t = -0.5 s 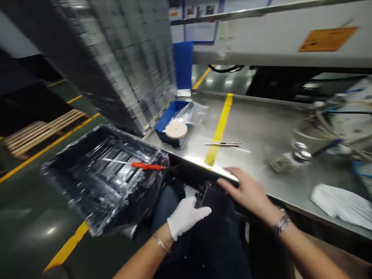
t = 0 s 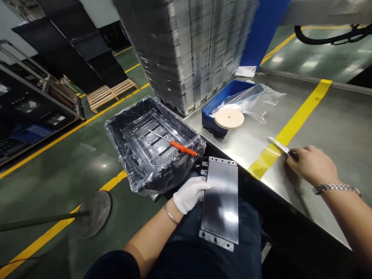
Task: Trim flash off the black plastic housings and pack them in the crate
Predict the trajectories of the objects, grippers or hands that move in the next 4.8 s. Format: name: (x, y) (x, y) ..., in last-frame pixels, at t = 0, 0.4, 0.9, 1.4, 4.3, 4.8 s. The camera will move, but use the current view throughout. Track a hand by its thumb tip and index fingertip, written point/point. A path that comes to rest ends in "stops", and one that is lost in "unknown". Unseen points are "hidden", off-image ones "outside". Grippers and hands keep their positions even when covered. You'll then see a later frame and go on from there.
black plastic housing: (220, 201) (216, 198) (211, 203) (207, 200) (235, 267) hidden
trimming knife with pale handle: (283, 149) (315, 184) (265, 249) (293, 276) (263, 238) (244, 257)
left hand: (218, 187)/(215, 189) (218, 182)/(217, 184) (202, 178)/(215, 182) (195, 174)/(207, 182) (233, 225)/(235, 238) unknown
right hand: (280, 149)/(288, 153) (308, 191)/(306, 195) (265, 250)/(258, 237) (284, 269)/(269, 255) (258, 228)/(270, 232) (256, 246)/(252, 244)

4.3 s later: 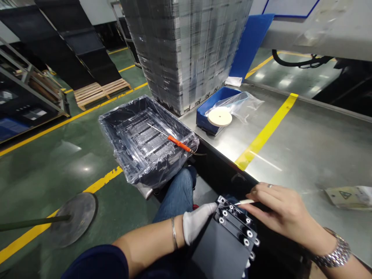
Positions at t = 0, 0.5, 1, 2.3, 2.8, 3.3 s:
black plastic housing: (224, 244) hidden hidden (203, 219) (203, 214) (205, 218)
trimming knife with pale handle: (245, 202) (232, 218) (236, 225) (240, 205) (222, 204) (238, 197)
right hand: (243, 202)/(252, 205) (241, 215)/(238, 216) (246, 243)/(239, 235) (248, 223)/(240, 212) (231, 216)/(224, 207) (244, 209)/(238, 201)

